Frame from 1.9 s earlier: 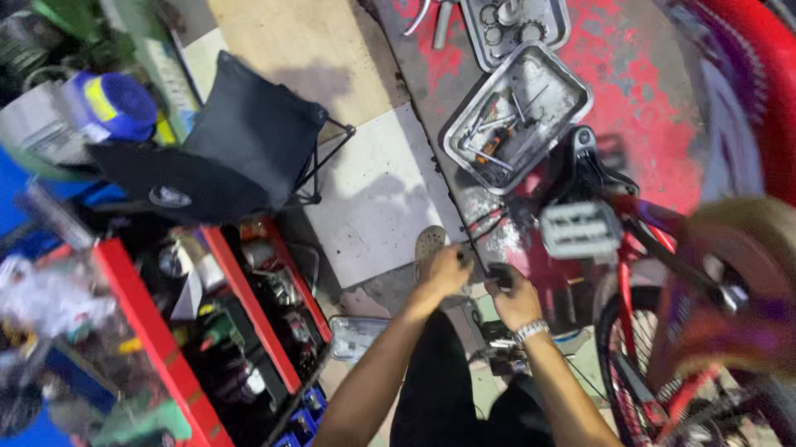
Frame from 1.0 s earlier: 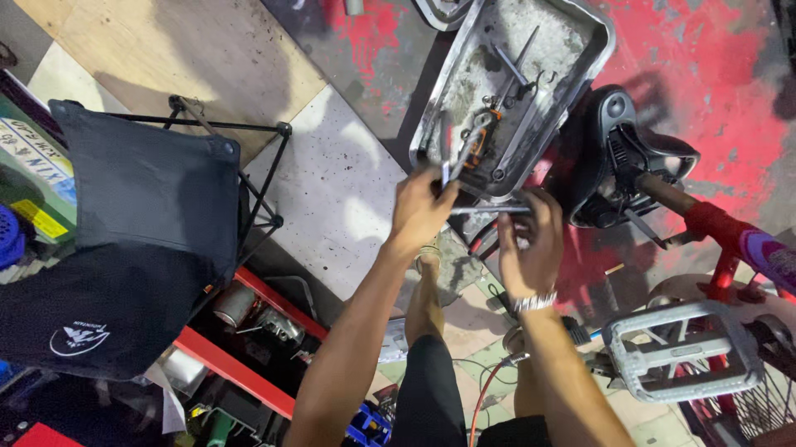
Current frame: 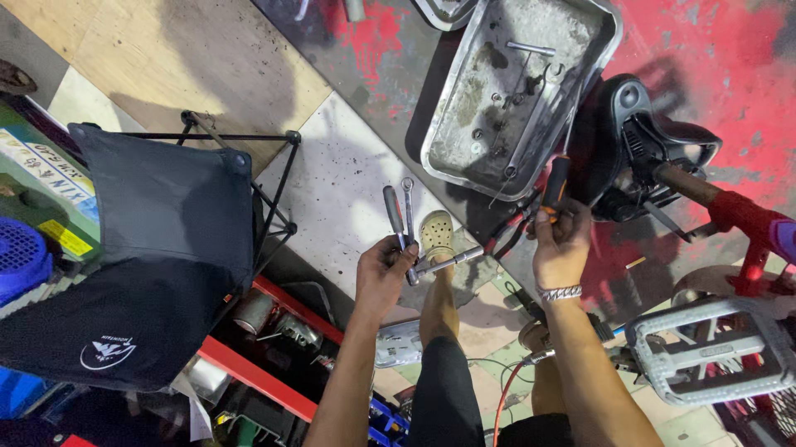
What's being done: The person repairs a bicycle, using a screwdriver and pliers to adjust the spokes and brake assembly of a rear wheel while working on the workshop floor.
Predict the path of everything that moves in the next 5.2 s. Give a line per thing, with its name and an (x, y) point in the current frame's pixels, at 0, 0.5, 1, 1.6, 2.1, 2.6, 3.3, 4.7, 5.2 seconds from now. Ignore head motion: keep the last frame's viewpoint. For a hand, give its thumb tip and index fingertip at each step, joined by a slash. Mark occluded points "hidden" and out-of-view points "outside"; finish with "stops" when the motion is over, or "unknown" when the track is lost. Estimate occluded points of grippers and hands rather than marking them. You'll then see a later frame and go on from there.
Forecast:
orange and black screwdriver: (553, 192) (544, 168) (529, 149) (507, 139) (507, 139) (507, 139) hidden hidden hidden
ratchet and ring spanner bunch: (402, 226) (451, 158) (458, 103) (456, 109) (456, 109) (456, 109) (456, 109) hidden hidden
small metal brake fitting: hidden hidden hidden (493, 226) (526, 256) (531, 299) outside outside outside
left hand: (415, 249)/(414, 250) (459, 179)/(455, 178) (494, 99)/(497, 90) (486, 229)/(483, 212) (504, 149)/(502, 150) (471, 231)/(462, 220) outside outside outside
right hand: (541, 214)/(556, 203) (527, 200)/(541, 186) (495, 191)/(513, 163) (494, 233)/(491, 227) (529, 254)/(525, 247) (538, 296)/(531, 294) outside outside outside

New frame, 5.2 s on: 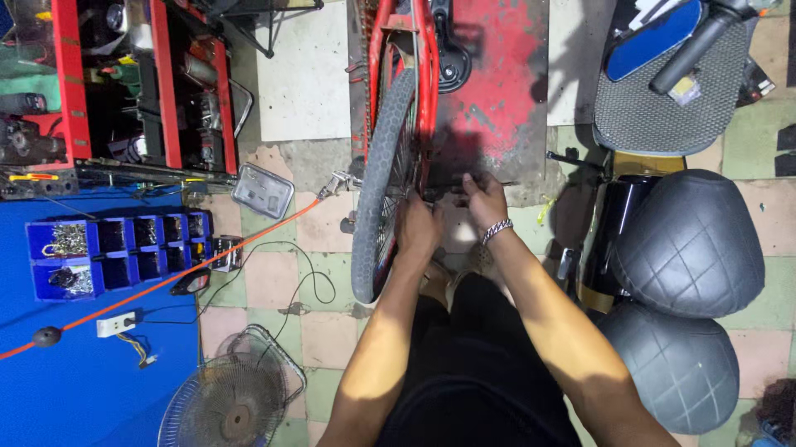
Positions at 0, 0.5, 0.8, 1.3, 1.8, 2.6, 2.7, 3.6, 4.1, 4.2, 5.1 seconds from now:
small metal brake fitting: (458, 190) (469, 141) (447, 144) (449, 137) (448, 131) (414, 142) (413, 141) (413, 122) (413, 132) stops
left hand: (439, 208)/(414, 194) (410, 207)/(415, 202) (403, 202)/(406, 197) (403, 197)/(407, 188) (405, 196)/(409, 189) (405, 195)/(410, 189) (405, 196)/(410, 189) (406, 188)/(409, 183) (407, 187)/(412, 200) (410, 186)/(410, 212) (432, 170)/(407, 166)
right hand: (466, 175)/(463, 173) (460, 140)/(460, 129) (440, 151)/(439, 141) (441, 142)/(440, 140) (442, 133)/(441, 130) (411, 139)/(417, 141) (410, 137)/(416, 140) (405, 119)/(412, 125) (407, 131)/(425, 130) (409, 130)/(421, 132) (410, 132)/(418, 133)

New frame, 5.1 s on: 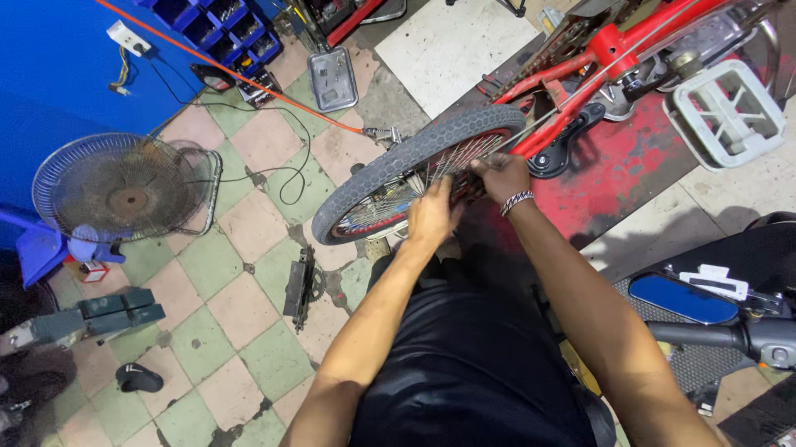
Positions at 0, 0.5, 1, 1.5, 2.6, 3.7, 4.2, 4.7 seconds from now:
small metal brake fitting: (473, 169) (474, 172) (469, 177) hidden hidden (442, 211) (458, 247) (435, 304)
left hand: (455, 204)/(444, 182) (444, 188)/(448, 177) (461, 193)/(453, 173) (458, 183)/(447, 177) (451, 177)/(439, 178) (449, 178)/(437, 178) (469, 198)/(457, 181) (437, 299)/(435, 289)
right hand: (473, 164)/(477, 171) (473, 165)/(473, 173) (472, 166)/(473, 173) (455, 227)/(449, 233) (432, 226)/(427, 223) (442, 213)/(450, 206) (459, 246)/(457, 245) (445, 306)/(444, 302)

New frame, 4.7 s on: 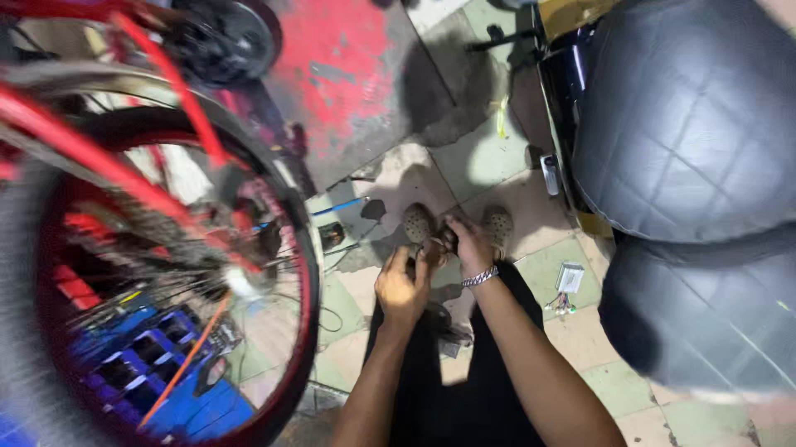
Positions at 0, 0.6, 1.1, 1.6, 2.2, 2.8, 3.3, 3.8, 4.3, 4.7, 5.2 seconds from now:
small metal brake fitting: (445, 233) (453, 162) (452, 152) (460, 154) (460, 154) (442, 165) (442, 164) (423, 183) (383, 224) (292, 317) (222, 258)
left hand: (419, 254)/(409, 250) (443, 162)/(440, 159) (443, 154)/(438, 149) (452, 153)/(448, 150) (451, 153)/(446, 148) (354, 136)/(347, 138) (353, 134)/(347, 136) (442, 217)/(446, 219) (443, 306)/(426, 297) (258, 372)/(232, 348) (203, 291)/(173, 264)
right hand: (450, 220)/(446, 218) (464, 157)/(460, 149) (462, 143)/(463, 142) (474, 146)/(469, 146) (471, 147)/(466, 147) (449, 161)/(450, 156) (450, 159)/(450, 156) (470, 208)/(471, 213) (450, 275)/(460, 270) (319, 264)/(327, 289) (248, 222)/(274, 250)

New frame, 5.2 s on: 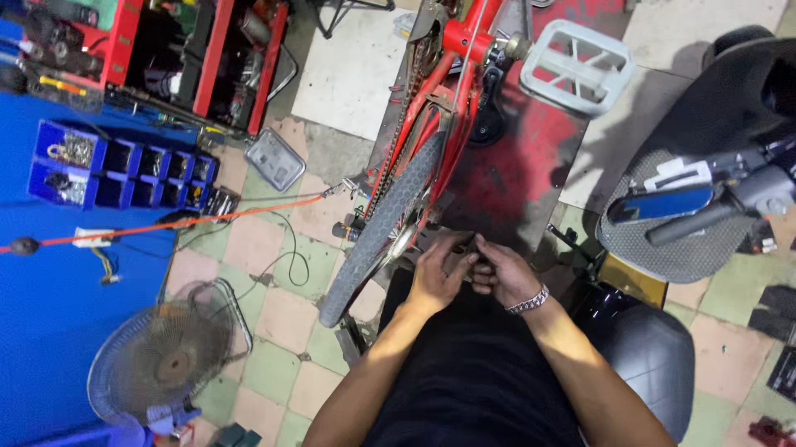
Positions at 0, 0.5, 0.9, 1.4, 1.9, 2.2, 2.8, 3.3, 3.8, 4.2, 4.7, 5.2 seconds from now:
small metal brake fitting: (470, 245) (469, 206) (442, 207) (443, 205) (441, 200) (438, 204) (436, 204) (434, 200) (434, 207) stops
left hand: (471, 256)/(467, 235) (459, 212)/(451, 205) (434, 204)/(424, 189) (444, 203)/(419, 193) (444, 206)/(414, 192) (440, 205)/(421, 196) (434, 202)/(422, 197) (432, 197)/(426, 196) (433, 225)/(416, 211) (429, 219)/(417, 210) stops
right hand: (481, 237)/(478, 257) (481, 203)/(476, 216) (448, 177)/(443, 190) (443, 187)/(445, 194) (446, 206)/(439, 197) (447, 204)/(435, 195) (443, 202)/(433, 195) (438, 200)/(436, 200) (442, 201)/(435, 197) (443, 203)/(435, 198) (441, 209)/(434, 207) (442, 209)/(434, 207)

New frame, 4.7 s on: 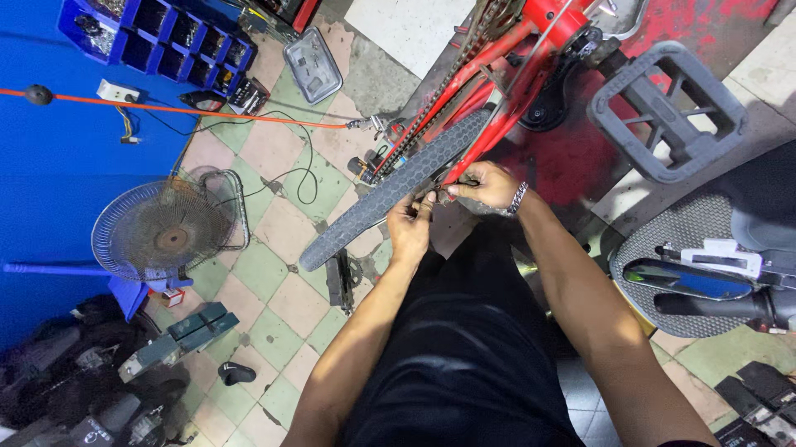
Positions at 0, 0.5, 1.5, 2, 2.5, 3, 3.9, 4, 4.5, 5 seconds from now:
left hand: (433, 196)/(429, 187) (431, 195)/(429, 187) (428, 204)/(422, 181) (415, 220)/(406, 211) (418, 231)/(417, 216) (427, 225)/(423, 212) (430, 226)/(424, 209) (429, 227)/(422, 210) (428, 226)/(420, 211) (409, 203)/(420, 200)

